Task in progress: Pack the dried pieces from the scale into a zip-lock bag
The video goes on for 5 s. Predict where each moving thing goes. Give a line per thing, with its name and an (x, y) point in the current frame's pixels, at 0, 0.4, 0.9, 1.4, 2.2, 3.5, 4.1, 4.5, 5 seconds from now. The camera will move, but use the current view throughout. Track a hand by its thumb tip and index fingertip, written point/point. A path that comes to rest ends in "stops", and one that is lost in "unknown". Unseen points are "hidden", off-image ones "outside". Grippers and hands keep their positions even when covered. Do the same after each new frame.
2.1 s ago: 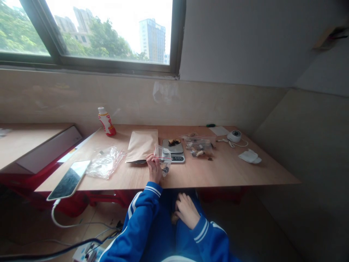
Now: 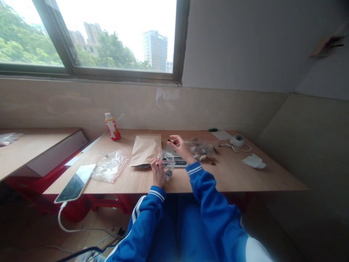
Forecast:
clear zip-lock bag with red seal: (167, 167) (166, 166) (166, 167) (166, 172) (182, 169) (186, 172) (188, 174) (186, 172) (182, 174)
bunch of dark and orange dried pieces: hidden (177, 151) (164, 155) (164, 165) hidden hidden hidden hidden hidden
left hand: (160, 163)/(158, 160) (159, 163)/(159, 161) (159, 162)/(158, 161) (156, 170)/(155, 168) (173, 162)/(178, 161) (167, 166)/(168, 165) (168, 165)/(169, 166) (168, 166)/(168, 164) (166, 165)/(166, 167)
right hand: (169, 143)/(170, 138) (177, 151)/(175, 147) (168, 150)/(167, 145) (168, 168)/(171, 160) (190, 160)/(184, 154) (206, 163)/(202, 163) (207, 163)/(205, 165) (205, 163)/(198, 160) (201, 166)/(197, 163)

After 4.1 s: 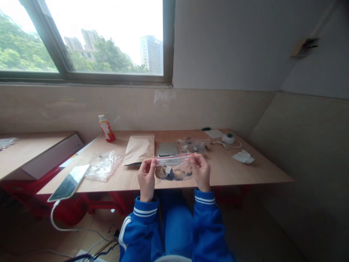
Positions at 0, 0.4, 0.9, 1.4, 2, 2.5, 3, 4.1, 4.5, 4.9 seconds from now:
clear zip-lock bag with red seal: (174, 168) (172, 166) (168, 168) (169, 168) (170, 169) (171, 168) (167, 165) stops
right hand: (191, 157)/(190, 160) (189, 158)/(184, 155) (185, 160)/(183, 158) (187, 159)/(186, 159) (188, 157)/(188, 157) (188, 157)/(188, 158) (182, 157)/(180, 156) (182, 156)/(182, 158) (183, 157)/(183, 159) (177, 158)/(176, 155)

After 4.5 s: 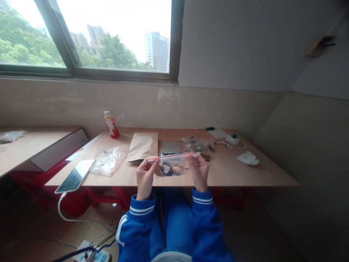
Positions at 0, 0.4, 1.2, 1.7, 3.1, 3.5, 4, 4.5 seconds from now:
left hand: (159, 160)/(159, 160) (161, 160)/(159, 155) (161, 162)/(161, 161) (160, 164)/(159, 164) (165, 164)/(165, 163) (168, 164)/(168, 161) (169, 162)/(168, 163) (158, 157)/(165, 156)
right hand: (188, 156)/(188, 158) (182, 157)/(180, 154) (182, 158)/(180, 160) (175, 160)/(171, 164) (173, 160)/(171, 162) (173, 160)/(170, 159) (170, 161)/(169, 162) (178, 164)/(173, 162)

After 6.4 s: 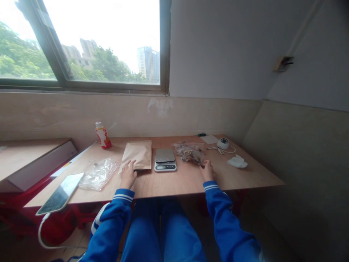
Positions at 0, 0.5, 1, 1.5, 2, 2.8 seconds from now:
left hand: (134, 171)/(136, 161) (137, 160)/(139, 159) (142, 155)/(143, 155) (142, 160)/(143, 160) (143, 160)/(143, 158) (134, 155)/(133, 155)

